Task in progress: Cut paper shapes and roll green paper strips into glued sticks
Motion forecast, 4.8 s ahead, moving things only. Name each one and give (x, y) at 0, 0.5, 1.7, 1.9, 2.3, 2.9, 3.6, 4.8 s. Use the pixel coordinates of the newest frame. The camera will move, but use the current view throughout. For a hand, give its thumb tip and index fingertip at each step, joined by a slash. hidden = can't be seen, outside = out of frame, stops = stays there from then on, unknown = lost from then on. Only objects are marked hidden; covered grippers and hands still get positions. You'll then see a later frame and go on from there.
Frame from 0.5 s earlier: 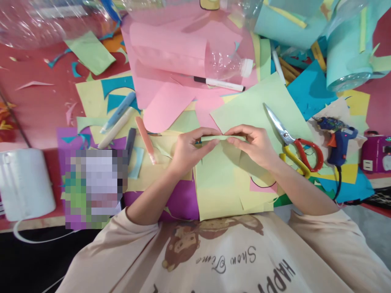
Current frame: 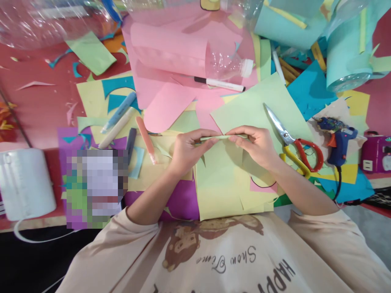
right hand: (229, 138)/(224, 137) (231, 136)/(227, 132) (228, 141)/(224, 139) (232, 136)/(229, 135) (230, 138)/(228, 138) (228, 139)/(227, 140) (232, 135)/(231, 132) (229, 138)/(226, 138)

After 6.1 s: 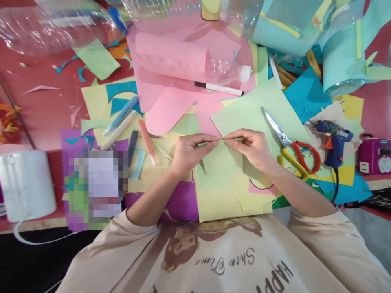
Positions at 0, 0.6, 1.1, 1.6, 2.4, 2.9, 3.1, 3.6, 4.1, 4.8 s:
left hand: (218, 142)/(220, 140) (217, 140)/(218, 136) (214, 138)/(216, 136) (218, 138)/(219, 138) (216, 140)/(216, 136) (214, 137)/(213, 141) (216, 140)/(218, 138) (212, 136)/(213, 135) (211, 134)/(213, 133) (214, 139)/(216, 135)
right hand: (226, 142)/(223, 141) (229, 140)/(226, 140) (229, 139)/(228, 137) (229, 142)/(226, 140) (230, 139)/(228, 136) (233, 135)/(231, 141) (230, 140)/(227, 141) (232, 135)/(231, 136) (232, 136)/(231, 136) (230, 139)/(230, 137)

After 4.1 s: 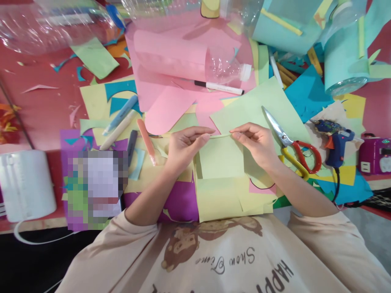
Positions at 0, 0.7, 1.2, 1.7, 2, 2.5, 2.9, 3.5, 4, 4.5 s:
left hand: (211, 133)/(213, 133) (214, 138)/(217, 135) (218, 142)/(220, 138) (217, 139)/(220, 137) (216, 138)/(220, 137) (218, 142)/(222, 133) (218, 140)/(222, 136) (213, 138)/(217, 132) (211, 136)/(217, 133) (219, 143)/(222, 139)
right hand: (232, 135)/(231, 136) (231, 138)/(230, 137) (226, 143)/(224, 143) (227, 142)/(225, 142) (227, 143)/(225, 143) (228, 142)/(227, 143) (228, 142)/(227, 142) (232, 136)/(231, 135) (232, 136)/(231, 137) (227, 143)/(225, 142)

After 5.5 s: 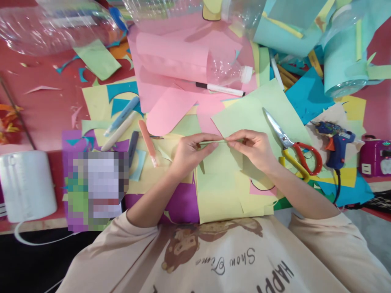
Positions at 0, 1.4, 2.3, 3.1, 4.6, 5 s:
light green paper strip: (223, 155) (225, 158) (226, 156) (226, 150) (237, 146) (238, 150)
left hand: (218, 144)/(221, 139) (219, 143)/(222, 141) (219, 143)/(224, 141) (218, 144)/(219, 141) (229, 157)/(223, 142) (231, 179)/(228, 128)

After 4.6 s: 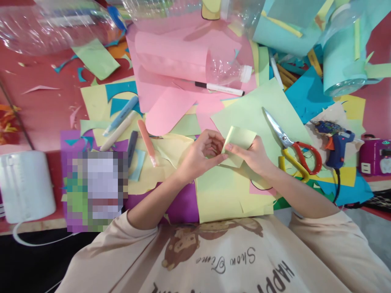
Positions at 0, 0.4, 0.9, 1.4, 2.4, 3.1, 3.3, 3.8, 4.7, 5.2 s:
light green paper strip: (237, 146) (237, 149) (236, 150) (237, 149) (235, 149) (234, 147) (234, 147) (232, 148) (222, 143) (225, 158)
left hand: (228, 156)/(222, 141) (230, 178)/(227, 128) (231, 175)/(225, 127) (232, 173)/(232, 134) (233, 176)/(228, 126) (229, 167)/(229, 129) (230, 168)/(230, 129) (231, 171)/(226, 127) (203, 135)/(206, 125) (214, 141)/(221, 140)
right hand: (224, 147)/(230, 148) (224, 150)/(220, 142) (228, 140)/(227, 146) (222, 150)/(223, 144) (227, 144)/(225, 151) (221, 154)/(221, 150) (222, 154)/(221, 151) (223, 152)/(219, 151) (222, 159)/(221, 155) (226, 146)/(225, 136)

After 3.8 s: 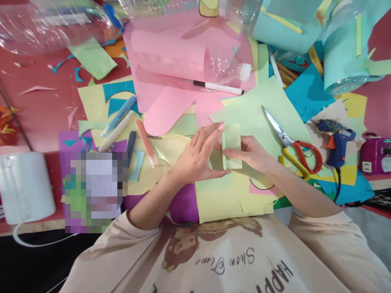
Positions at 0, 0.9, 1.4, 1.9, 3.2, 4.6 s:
light green paper strip: (232, 147) (221, 143) (225, 158) stops
left hand: (230, 171)/(225, 126) (201, 135)/(204, 124) (213, 141)/(220, 140) (217, 144)/(218, 143) (218, 144)/(220, 144) (215, 143)/(215, 145)
right hand: (222, 152)/(218, 151) (221, 159)/(221, 155) (225, 146)/(224, 136) (225, 142)/(224, 143) (225, 144)/(224, 144) (225, 145)/(226, 148)

